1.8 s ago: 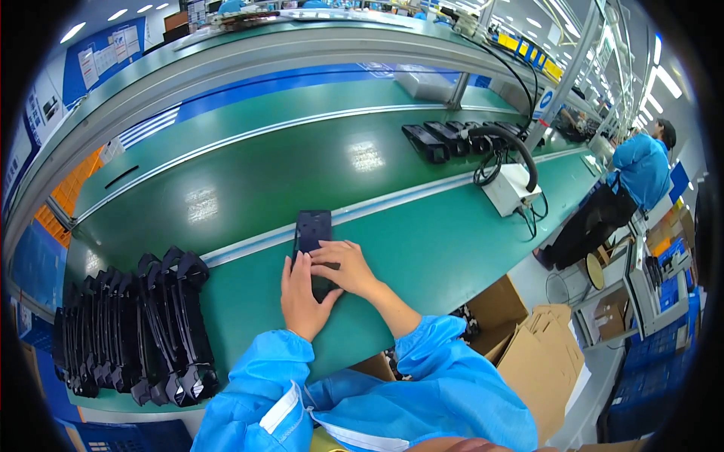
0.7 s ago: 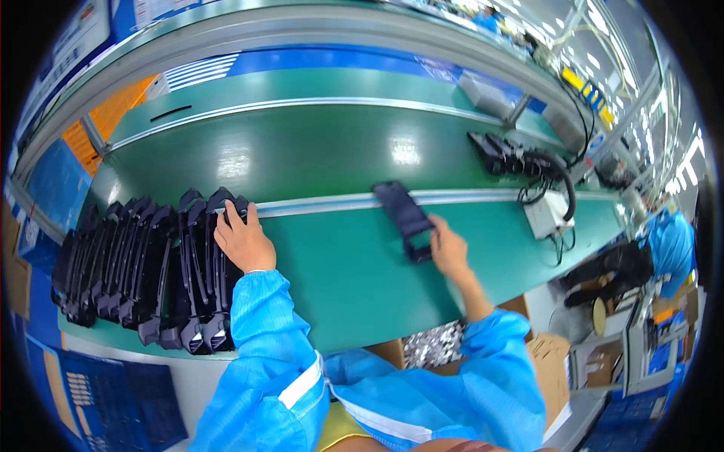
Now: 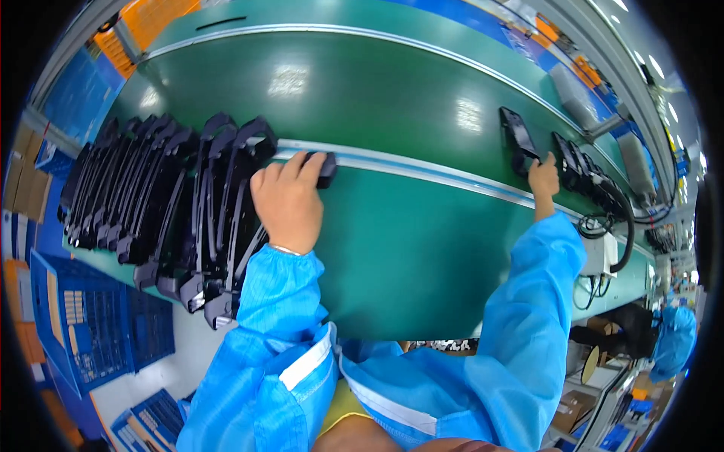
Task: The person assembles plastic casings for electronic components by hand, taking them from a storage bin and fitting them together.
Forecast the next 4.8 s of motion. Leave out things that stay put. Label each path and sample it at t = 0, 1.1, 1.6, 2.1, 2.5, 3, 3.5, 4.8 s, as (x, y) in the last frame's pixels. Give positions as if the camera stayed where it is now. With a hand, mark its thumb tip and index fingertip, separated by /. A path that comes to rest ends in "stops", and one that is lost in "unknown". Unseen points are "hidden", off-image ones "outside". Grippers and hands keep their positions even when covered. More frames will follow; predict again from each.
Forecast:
black plastic casing: (518, 138) (533, 154) stops
black plastic casing: (288, 203) (426, 232) (443, 221) (447, 187) (510, 132) (538, 158) stops
black plastic casing: hidden hidden hidden (239, 247) (239, 247) (239, 247) (266, 249) hidden
left hand: (311, 174)/(320, 153) (422, 291)/(440, 221) (415, 263)/(440, 226) (428, 251)/(424, 189) (432, 255)/(438, 206) (409, 293)/(415, 276) (260, 303)/(254, 290) (245, 243)/(234, 227)
right hand: (538, 161)/(551, 156) (488, 285)/(484, 289) (502, 350)/(515, 341) (455, 241)/(453, 232) (510, 159)/(511, 154) (327, 199)/(317, 183) (285, 274)/(283, 259) (288, 121)/(293, 103)

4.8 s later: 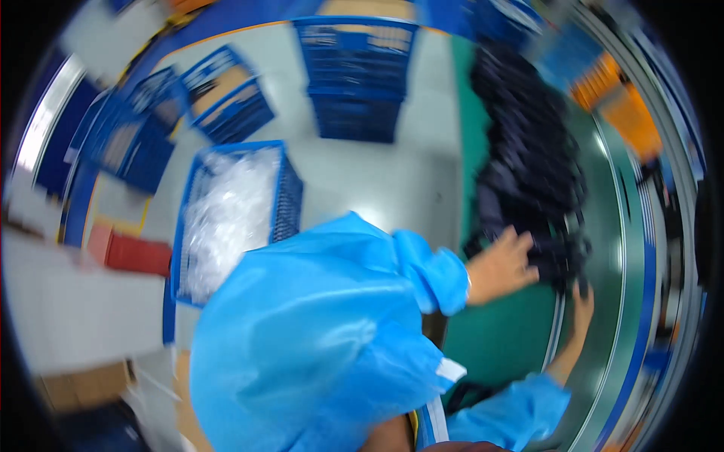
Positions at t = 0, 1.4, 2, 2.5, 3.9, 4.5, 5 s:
black plastic casing: hidden (493, 401) (493, 401) (493, 401) (493, 401) (493, 401) (510, 421)
black plastic casing: (543, 266) (503, 359) (508, 363) stops
black plastic casing: hidden (521, 260) (530, 238) (537, 349) (542, 320) (533, 315) (531, 307)
left hand: (518, 280)/(532, 272) (480, 341)/(505, 338) (535, 260)/(545, 251) (542, 293)/(540, 290) (485, 307)/(487, 304) (446, 357)/(485, 345) (466, 326)/(473, 329)
right hand: (575, 289)/(583, 286) (516, 376)/(511, 383) (489, 392)/(477, 392) (516, 383)/(545, 386) (533, 335)/(540, 344) outside (473, 431)/(479, 429)

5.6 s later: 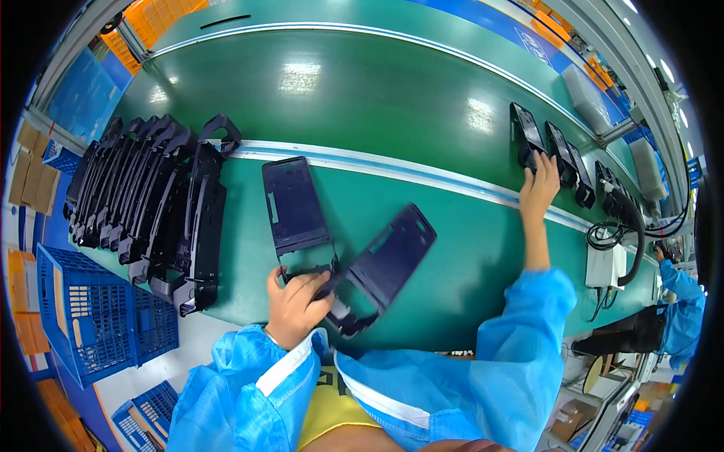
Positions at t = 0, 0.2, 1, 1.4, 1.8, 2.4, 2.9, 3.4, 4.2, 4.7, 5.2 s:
black plastic casing: (527, 136) (537, 147) stops
black plastic casing: (384, 267) (400, 292) (479, 128) (492, 122) (493, 142) (485, 140) stops
black plastic casing: (299, 217) (328, 181) (441, 108) (458, 110) (462, 116) (443, 132) stops
black plastic casing: hidden hidden (205, 240) (205, 240) (205, 240) (211, 260) (347, 260) (351, 264) (351, 264) (351, 264) (390, 240)
black plastic casing: hidden hidden hidden hidden hidden (203, 181) (203, 181) (272, 191) (260, 243) (314, 262) (317, 228)
left hand: (326, 297)/(328, 295) (351, 278)/(353, 272) (448, 154)/(454, 131) (455, 156)/(469, 144) (464, 192)/(472, 169) (225, 292)/(203, 275) (333, 273)/(312, 239) (251, 210)/(246, 203) (306, 307)/(277, 258) (297, 301)/(293, 282) (291, 276)/(299, 265)
right hand: (524, 176)/(532, 156) (431, 294)/(460, 215) (488, 152)/(496, 128) (499, 165)/(499, 125) (475, 178)/(472, 147) (240, 270)/(242, 254) (419, 202)/(414, 201) (425, 251)/(422, 266) (286, 256)/(291, 254) (428, 271)/(417, 269) (413, 276)/(411, 274)

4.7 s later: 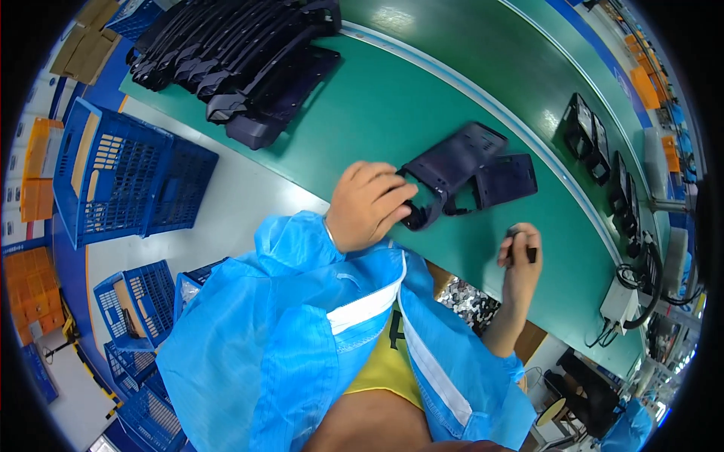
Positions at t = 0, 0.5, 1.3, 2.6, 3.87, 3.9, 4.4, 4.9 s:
black plastic casing: (493, 184) (513, 184) (550, 95) stops
black plastic casing: (450, 169) (471, 140) (528, 67) (504, 62) stops
black plastic casing: (285, 99) (285, 99) (285, 99) (422, 158) (423, 168) stops
black plastic casing: hidden hidden hidden (270, 89) (382, 131) (380, 137) (354, 137) (354, 137)
left hand: (401, 204)/(409, 183) (412, 175)/(429, 167) (515, 98)/(519, 98) (381, 166)/(375, 160) (350, 138)/(351, 142) (352, 140)/(351, 144) (311, 106)/(299, 99) (279, 55)/(280, 40)
right hand: (522, 227)/(511, 223) (501, 228)/(495, 226) (564, 149)/(568, 153) (520, 268)/(535, 264) (378, 160)/(392, 157) (373, 162)/(387, 158) (470, 145)/(457, 145) (442, 199)/(449, 208)

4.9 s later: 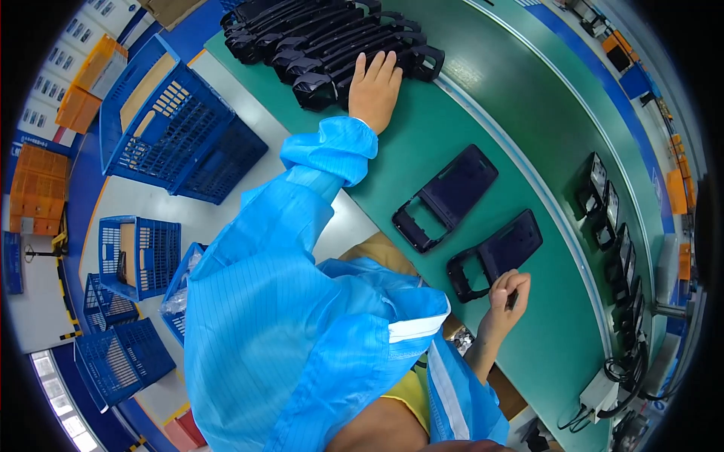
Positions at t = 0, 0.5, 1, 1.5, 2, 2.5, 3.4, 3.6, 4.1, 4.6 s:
black plastic casing: (496, 255) (496, 255) (496, 255) (496, 255) (496, 255) (496, 255) (496, 255) (496, 255) (535, 260) (589, 163)
black plastic casing: (447, 197) (447, 197) (447, 197) (447, 197) (447, 197) (447, 197) (447, 197) (447, 197) (503, 244) (567, 147)
black plastic casing: (379, 73) (414, 107) (379, 131) (401, 133) (417, 164) (417, 164) (417, 164) (435, 158) (462, 167) (540, 111)
black plastic casing: hidden hidden hidden (356, 70) (368, 88) (386, 119) (383, 115) (394, 120) (418, 131) (512, 80)
left hand: (394, 87)/(401, 73) (374, 92)/(386, 90) (372, 123)/(381, 103) (384, 166)/(392, 116) (334, 107)/(338, 94) (362, 114)/(358, 112) (368, 153)/(359, 124) (387, 157)/(394, 132) (411, 161)/(427, 143) (522, 103)/(527, 94)
right hand: (505, 286)/(502, 293) (508, 283)/(482, 297) (423, 150)/(431, 149) (436, 116)/(440, 121) (420, 135)/(434, 139) (422, 105)/(422, 104) (512, 393)/(517, 396) (455, 291)/(475, 279) (509, 287)/(513, 276) (574, 169)/(579, 166)

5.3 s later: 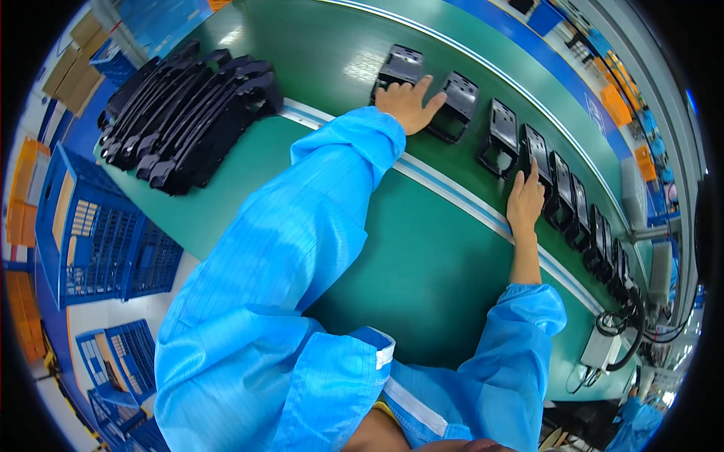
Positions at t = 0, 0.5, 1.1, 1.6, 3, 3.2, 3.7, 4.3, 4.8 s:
black plastic casing: (535, 162) (494, 179) stops
black plastic casing: (398, 71) (409, 83) stops
black plastic casing: hidden hidden (243, 122) (382, 207) (472, 277) (473, 277) (458, 301) (452, 301) (452, 301)
black plastic casing: hidden hidden (239, 115) (365, 196) (333, 220) (366, 246) (403, 272) (405, 274) (392, 274)
black plastic casing: hidden hidden (241, 103) (364, 176) (337, 176) (334, 180) (334, 180) (334, 180) (343, 141)
black plastic casing: hidden hidden hidden (345, 167) (269, 167) stops
left hand: (441, 100)/(422, 80) (315, 95)/(294, 69) (241, 139)/(225, 110) (371, 222)/(343, 182) (317, 258)/(304, 243) (340, 275)/(325, 262) (381, 296)/(379, 267) (384, 300)/(385, 275) (349, 130)/(346, 109)
right hand: (520, 174)/(534, 160) (516, 204)/(532, 185) (451, 278)/(451, 266) (397, 204)/(413, 190) (479, 286)/(480, 283) (485, 289)/(486, 288) (463, 294)/(477, 295) (442, 286)/(442, 287) (393, 330)/(379, 334)

